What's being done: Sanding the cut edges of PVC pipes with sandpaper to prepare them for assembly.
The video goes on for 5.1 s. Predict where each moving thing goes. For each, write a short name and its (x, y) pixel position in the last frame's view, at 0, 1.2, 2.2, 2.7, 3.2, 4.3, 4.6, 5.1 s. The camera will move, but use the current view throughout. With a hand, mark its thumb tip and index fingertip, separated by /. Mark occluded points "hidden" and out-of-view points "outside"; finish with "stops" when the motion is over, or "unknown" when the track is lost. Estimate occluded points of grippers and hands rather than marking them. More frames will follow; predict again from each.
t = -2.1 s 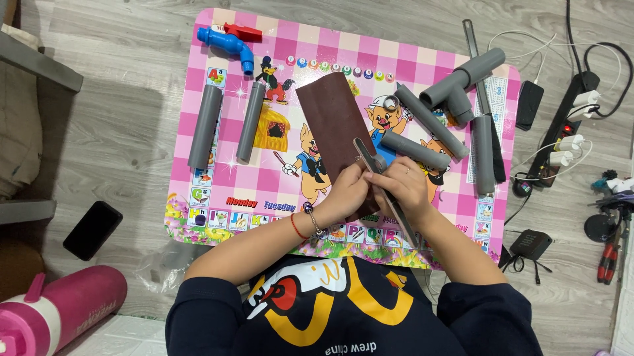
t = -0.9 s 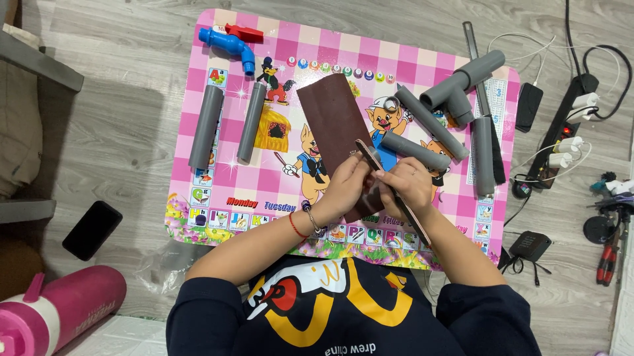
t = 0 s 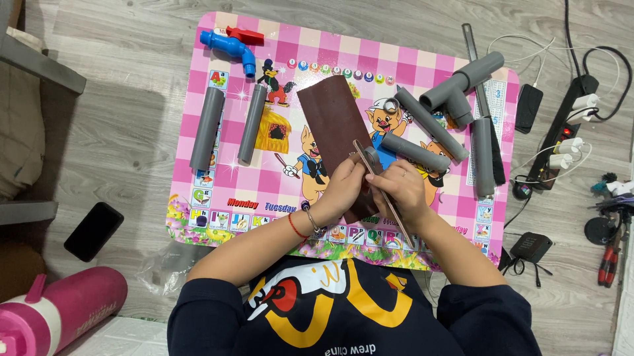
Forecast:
left hand: (363, 160)/(377, 167) (359, 162)/(375, 163) (364, 161)/(373, 168) (360, 159)/(371, 165) (361, 157)/(364, 168) (364, 161)/(374, 169) stops

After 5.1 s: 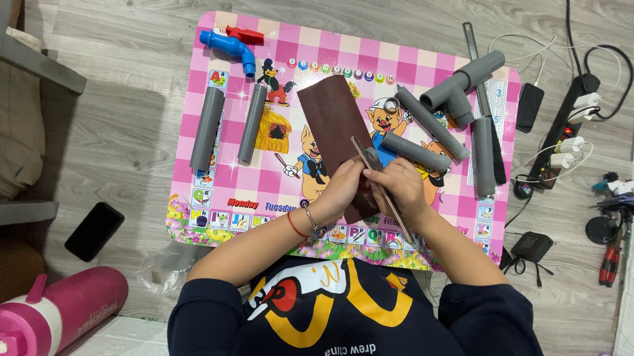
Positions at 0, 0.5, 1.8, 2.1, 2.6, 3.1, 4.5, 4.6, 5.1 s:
left hand: (365, 164)/(378, 172) (366, 159)/(374, 171) (371, 168)/(374, 185) (366, 160)/(369, 174) (374, 169)/(376, 183) (372, 163)/(375, 178) (370, 165)/(376, 182) stops
right hand: (373, 176)/(363, 169) (372, 176)/(363, 171) (381, 176)/(375, 167) stops

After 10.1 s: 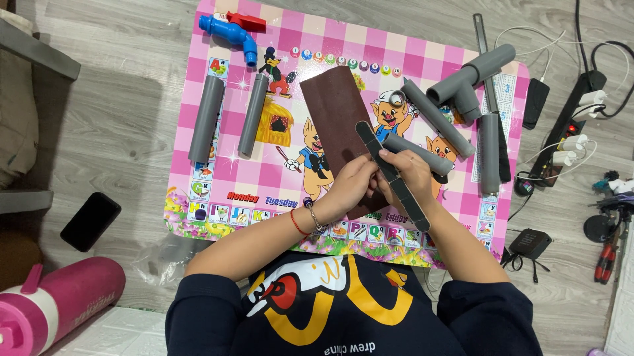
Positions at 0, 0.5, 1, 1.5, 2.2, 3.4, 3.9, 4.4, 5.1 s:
black sanding file stick: (392, 176) (393, 176) (393, 176) (393, 177) (391, 175) (389, 169) (411, 170) (410, 159) (401, 167)
left hand: (379, 162)/(381, 176) (378, 163)/(382, 176) (377, 163)/(381, 175) (376, 162)/(380, 176) (375, 164)/(379, 176) (375, 165)/(379, 178) (376, 158)/(377, 172) (388, 173)/(392, 147) (385, 161)/(370, 146)
right hand: (377, 168)/(379, 150) (377, 169)/(379, 150) (380, 167)/(379, 148) (379, 167)/(378, 150) (375, 169)/(374, 147) (375, 168)/(371, 146) (392, 163)/(383, 149) (406, 159)/(391, 154) (388, 158)/(384, 141)

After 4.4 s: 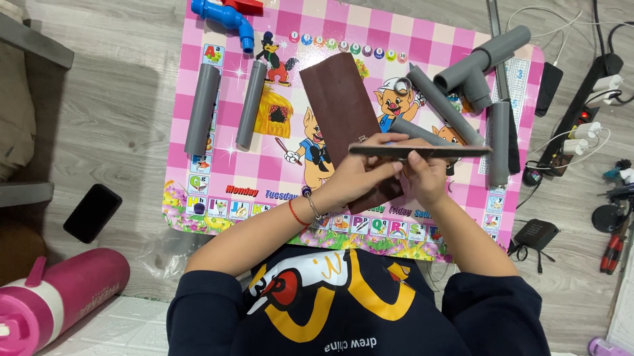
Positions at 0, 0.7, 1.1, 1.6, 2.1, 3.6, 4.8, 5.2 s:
black sanding file stick: (420, 151) (409, 160) (421, 150) (429, 142) (438, 130) (429, 162) (509, 266) (489, 260)
small gray PVC ring: hidden (379, 142) (378, 136) (345, 115) hidden hidden hidden hidden
small gray PVC ring: (402, 86) (402, 86) (402, 86) (402, 86) (402, 86) hidden (402, 144) (400, 140)
left hand: (396, 167)/(401, 139) (392, 154)/(378, 138) (391, 148)/(378, 129) (355, 121)/(350, 96) (379, 103)/(397, 90) (375, 156)/(365, 113) (377, 160)/(368, 126) (374, 156)/(364, 125)
right hand: (415, 152)/(399, 146) (395, 152)/(391, 133) (409, 141)/(396, 120) (417, 133)/(406, 111) (431, 128)/(432, 99) (403, 155)/(401, 153) (517, 260)/(518, 261) (488, 249)/(489, 252)

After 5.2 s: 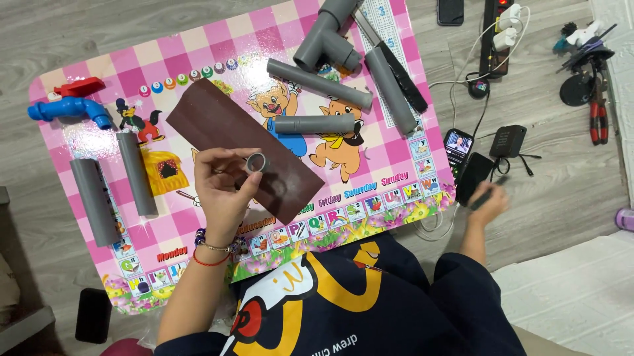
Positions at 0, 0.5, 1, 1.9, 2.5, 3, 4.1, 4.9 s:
black sanding file stick: (489, 193) (396, 189) (293, 215) (312, 194) (314, 188) (310, 187) (293, 206) (313, 202)
small gray PVC ring: (256, 162) (259, 176) (244, 175) (251, 169) (257, 161) (260, 163) (253, 159) (261, 163)
left hand: (259, 178)/(229, 158) (242, 171)/(246, 155) (237, 164)/(255, 148) (242, 161)/(258, 146) (259, 168)/(240, 143) (259, 169)/(242, 146) (253, 164)/(258, 139) (262, 167)/(269, 144)
right hand: (483, 183)/(486, 185) (345, 181)/(326, 145) (273, 231)/(258, 202) (297, 205)/(276, 181) (298, 194)/(278, 170) (294, 189)/(275, 166) (271, 205)/(257, 191) (277, 192)/(268, 177)

